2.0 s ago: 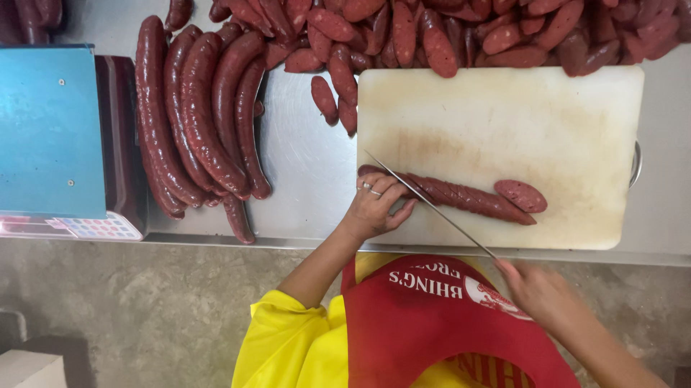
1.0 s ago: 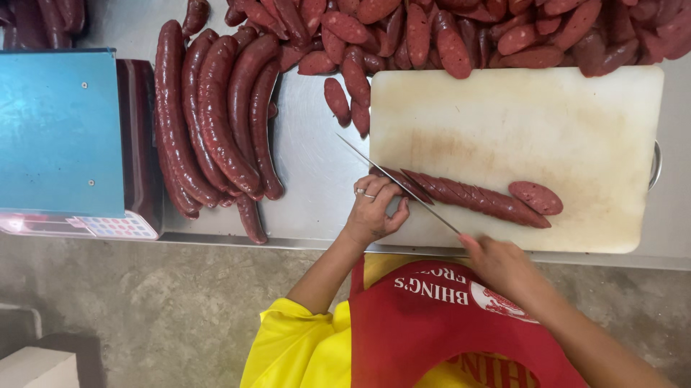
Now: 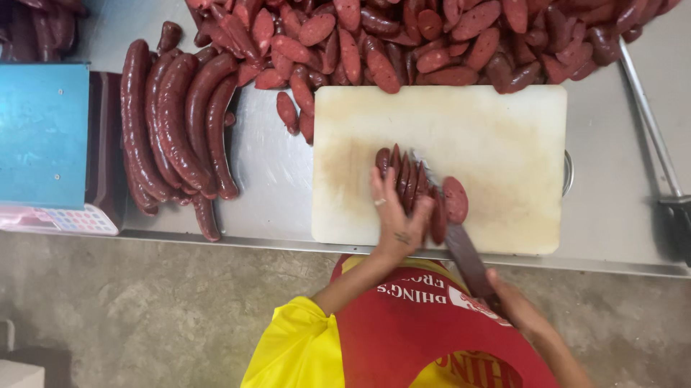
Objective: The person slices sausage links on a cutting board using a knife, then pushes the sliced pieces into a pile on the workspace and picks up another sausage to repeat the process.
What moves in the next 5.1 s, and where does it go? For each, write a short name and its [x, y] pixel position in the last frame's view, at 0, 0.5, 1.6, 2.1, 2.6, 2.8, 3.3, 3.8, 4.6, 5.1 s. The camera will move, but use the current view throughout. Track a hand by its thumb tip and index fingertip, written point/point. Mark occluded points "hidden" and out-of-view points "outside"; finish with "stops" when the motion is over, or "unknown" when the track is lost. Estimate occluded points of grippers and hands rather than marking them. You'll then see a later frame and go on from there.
large kitchen knife: [458, 244] [426, 89] [486, 160] [509, 177] [512, 265] [522, 284] [442, 192] [506, 282] [502, 283] [446, 210]
dark red sausage: [418, 189] [338, 17] hidden hidden hidden hidden hidden hidden hidden hidden
dark red sausage: [173, 127] [173, 127] [183, 130] [409, 180] [447, 184] [443, 180] [444, 186] [435, 188] stops
left hand: [429, 200]/[388, 167] [365, 31]/outside [216, 116]/[183, 108] [394, 196]/[411, 166] [459, 215]/[458, 202] [459, 220]/[455, 210] [458, 224]/[455, 214] [454, 224]/[449, 210] [443, 220]/[437, 208] [434, 214]/[429, 203]
right hand: [495, 273]/[480, 295] [457, 118]/[441, 163] [498, 221]/[472, 247] [541, 254]/[517, 269] [568, 320]/[572, 331] [583, 349]/[596, 355] [488, 244]/[495, 252] [553, 338]/[560, 345] [556, 338]/[563, 351] [489, 259]/[490, 267]

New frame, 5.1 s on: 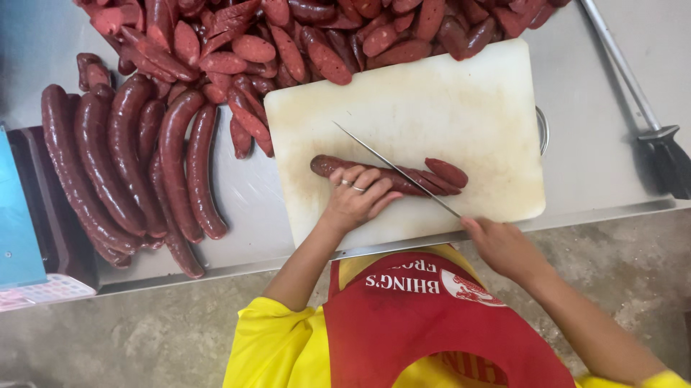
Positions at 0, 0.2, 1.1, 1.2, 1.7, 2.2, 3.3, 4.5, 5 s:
large kitchen knife: [415, 181] [457, 215] [463, 233] [454, 226] [362, 179] [447, 219] [435, 221] [495, 199] [409, 198]
dark red sausage: [387, 178] [389, 179] [392, 177] [395, 176] [393, 179] [404, 175] [406, 172] [407, 175] [343, 149]
left hand: [399, 193]/[390, 184] [395, 194]/[385, 185] [381, 193]/[373, 184] [382, 191]/[375, 184] [365, 197]/[369, 186] [368, 187]/[366, 178] [350, 184]/[346, 177] [361, 148]/[354, 135] [378, 167]/[329, 140]
right hand: [467, 221]/[471, 226] [513, 255]/[513, 264] [528, 285]/[533, 284] [508, 272]/[519, 272] [407, 210]/[429, 232] [498, 262]/[504, 264] [496, 268]/[499, 265] [527, 231]/[517, 273] [428, 199]/[441, 241]

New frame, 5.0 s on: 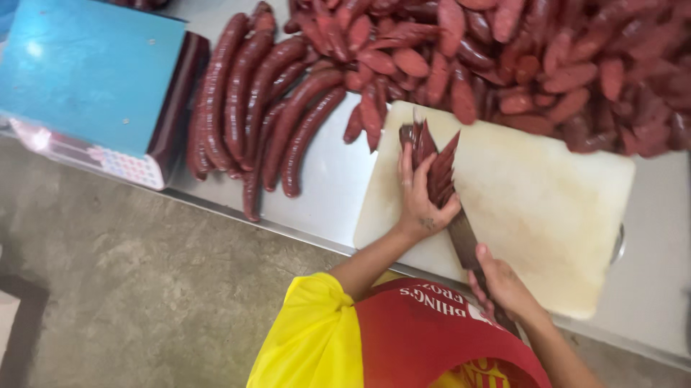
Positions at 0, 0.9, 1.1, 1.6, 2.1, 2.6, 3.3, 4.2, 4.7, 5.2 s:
large kitchen knife: [462, 235] [510, 171] [497, 175] [459, 171] [539, 188] [512, 254] [490, 238] [512, 267] [450, 199] [511, 283]
dark red sausage: [283, 124] [283, 124] [283, 124] [307, 106] [442, 192] [458, 212] [453, 209] stops
right hand: [481, 242]/[474, 285] [514, 233]/[488, 250] [504, 236]/[481, 256] [486, 249]/[472, 264] [564, 293]/[537, 297] [563, 315]/[565, 326] [538, 281]/[541, 291] [557, 313]/[558, 324] [490, 252]/[502, 267] [563, 336]/[567, 350]

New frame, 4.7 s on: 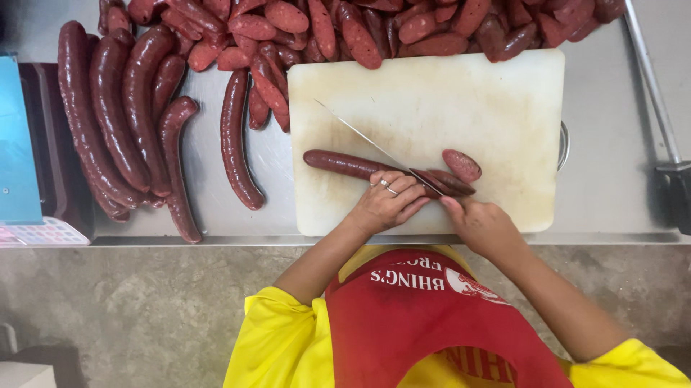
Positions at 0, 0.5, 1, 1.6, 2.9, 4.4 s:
large kitchen knife: [396, 162] [479, 229] [415, 181] [376, 157] [450, 219] [376, 178]
dark red sausage: [389, 175] [390, 174] [388, 174] [389, 176] [384, 176] [373, 173]
left hand: [425, 199]/[421, 191] [415, 195]/[410, 187] [401, 194]/[395, 185] [399, 193]/[393, 184] [370, 186]/[362, 177] [338, 179]/[333, 172]
right hand: [448, 206]/[465, 216] [536, 271]/[544, 280] [462, 225]/[471, 226] [427, 205]/[443, 212] [502, 261]/[511, 281] [420, 212]/[437, 226]

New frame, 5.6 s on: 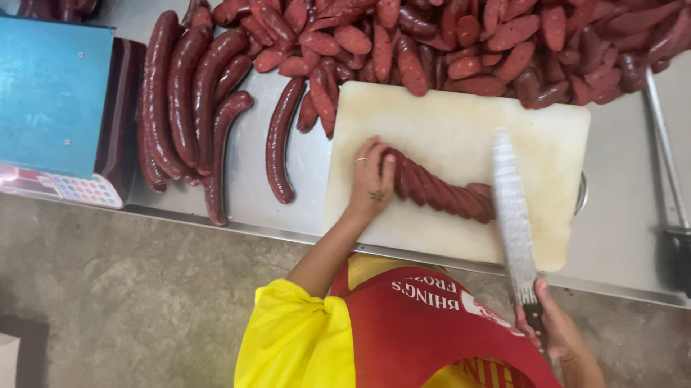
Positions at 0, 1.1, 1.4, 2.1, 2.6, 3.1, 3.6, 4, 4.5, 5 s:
large kitchen knife: [517, 237] [484, 47] [563, 152] [505, 158] [537, 194] [515, 261] [464, 217] [489, 247] [476, 232] [399, 180]
dark red sausage: [276, 140] [276, 140] [276, 140] [295, 153] [438, 205] [422, 198] stops
left hand: [388, 158]/[382, 144] [406, 134]/[394, 100] [473, 205]/[489, 195] [305, 158]/[286, 144] [460, 226]/[450, 202] [461, 221]/[454, 210] [448, 220]/[440, 210] [448, 219]/[441, 207] [430, 214]/[423, 203] [428, 213]/[421, 201]
right hand: [532, 280]/[519, 321] [506, 110]/[467, 146] [572, 200]/[518, 222] [517, 225]/[486, 245] [568, 268]/[541, 282] [578, 310]/[593, 314] [514, 249]/[515, 256] [546, 284]/[555, 292] [529, 275]/[530, 275] [457, 232]/[464, 227]

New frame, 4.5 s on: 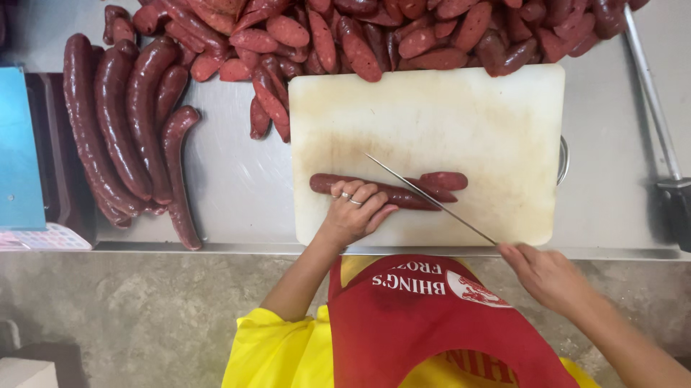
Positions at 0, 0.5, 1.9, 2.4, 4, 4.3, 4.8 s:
large kitchen knife: [449, 212] [362, 172] [404, 210] [418, 214] [313, 178] [459, 240] [430, 221]
dark red sausage: [381, 192] [382, 192] [385, 188] [386, 188] [377, 187] [378, 189] [378, 177]
left hand: [395, 207]/[385, 199] [392, 206]/[382, 196] [370, 204]/[361, 196] [355, 204]/[347, 197] [338, 205]/[330, 201] [327, 190]/[309, 168] [415, 203]/[357, 165]
right hand: [503, 252]/[507, 249] [428, 218]/[436, 209] [456, 248]/[469, 248] [470, 253]/[473, 250] [364, 206]/[388, 223] [496, 261]/[502, 301] [462, 236]/[459, 270]

